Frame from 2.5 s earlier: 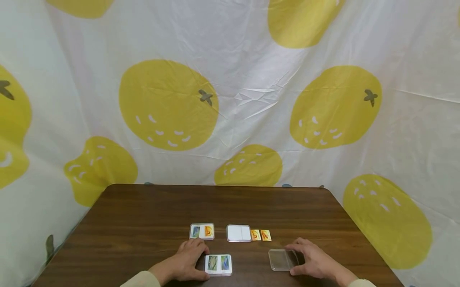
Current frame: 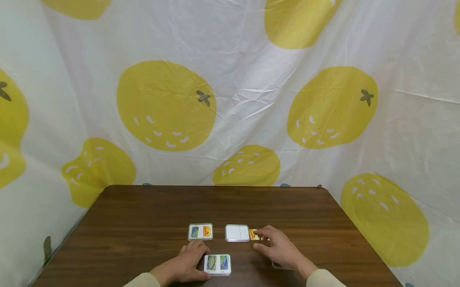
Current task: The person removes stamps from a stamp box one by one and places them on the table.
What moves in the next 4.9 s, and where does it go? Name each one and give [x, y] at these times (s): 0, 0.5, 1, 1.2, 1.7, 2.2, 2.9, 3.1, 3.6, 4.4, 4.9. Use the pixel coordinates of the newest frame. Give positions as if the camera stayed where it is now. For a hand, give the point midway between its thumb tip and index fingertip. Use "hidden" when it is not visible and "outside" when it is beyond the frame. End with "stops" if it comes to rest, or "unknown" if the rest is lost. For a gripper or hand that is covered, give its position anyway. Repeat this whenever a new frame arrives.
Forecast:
right hand: [255, 233] [241, 236] [234, 243] [232, 245] [229, 249] [230, 251] [229, 250] [230, 250] [231, 250] [231, 249] [238, 249]

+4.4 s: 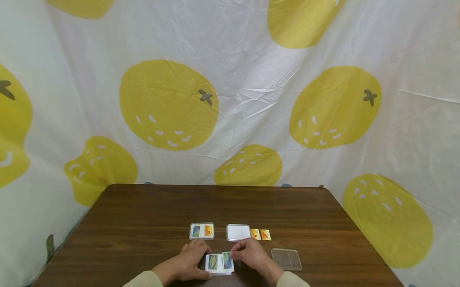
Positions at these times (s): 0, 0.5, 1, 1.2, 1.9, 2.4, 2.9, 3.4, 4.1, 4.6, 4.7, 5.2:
blue-green landscape stamp: [227, 261] [233, 259] [243, 256] [243, 257] [240, 264] stops
right hand: [233, 249] [239, 249] [248, 247] [248, 248] [246, 252] [246, 251] [245, 250] [244, 248] [238, 245] [233, 243] [232, 243] [227, 246]

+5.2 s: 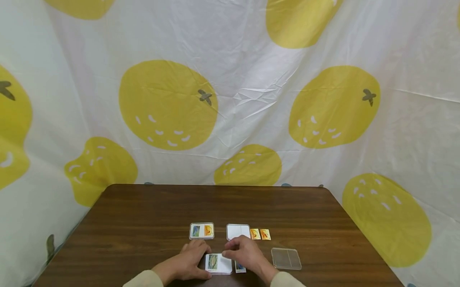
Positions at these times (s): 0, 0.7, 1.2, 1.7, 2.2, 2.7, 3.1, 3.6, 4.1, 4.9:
olive-green landscape stamp: [213, 261] [213, 261] [214, 261] [213, 261] [214, 260] [214, 260] [213, 261] [214, 260] [218, 257] [242, 253]
right hand: [227, 245] [220, 249] [220, 250] [220, 250] [219, 251] [221, 250] [221, 251] [222, 250] [225, 248] [249, 245]

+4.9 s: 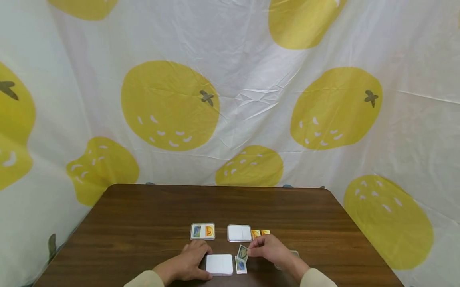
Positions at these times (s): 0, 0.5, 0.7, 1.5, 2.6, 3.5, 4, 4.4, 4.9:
olive-green landscape stamp: [243, 254] [255, 262] [254, 263] [254, 264] stops
right hand: [250, 246] [260, 253] [260, 253] [259, 251] [259, 246] [273, 241] [283, 244] [289, 250] [288, 253]

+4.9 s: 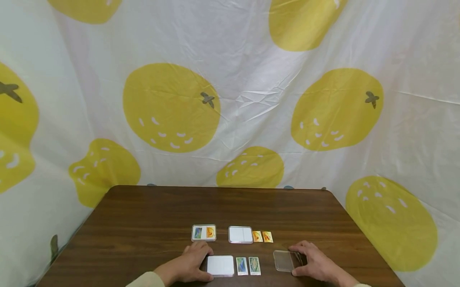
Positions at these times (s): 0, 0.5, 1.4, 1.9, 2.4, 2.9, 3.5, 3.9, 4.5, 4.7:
clear plastic box lid: [288, 261] [288, 260] [261, 250] [238, 252] [224, 254] [221, 256] [220, 261] [221, 263] stops
left hand: [217, 261] [217, 261] [220, 247] [223, 247] [222, 248] [218, 251] [216, 256] [217, 258] stops
right hand: [289, 254] [287, 255] [262, 243] [241, 247] [230, 248] [229, 250] [229, 255] [229, 256] stops

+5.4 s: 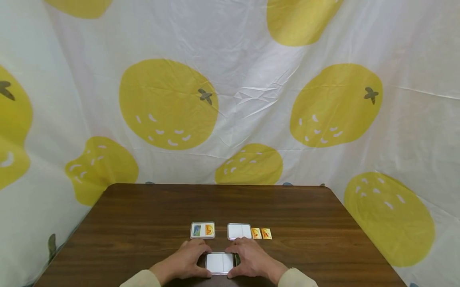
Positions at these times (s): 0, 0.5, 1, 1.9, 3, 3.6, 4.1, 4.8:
left hand: [216, 258] [216, 259] [216, 259] [215, 256] [202, 230] [199, 224] stops
right hand: [229, 257] [229, 258] [228, 258] [227, 253] [227, 228] [225, 221] [220, 221] [216, 224]

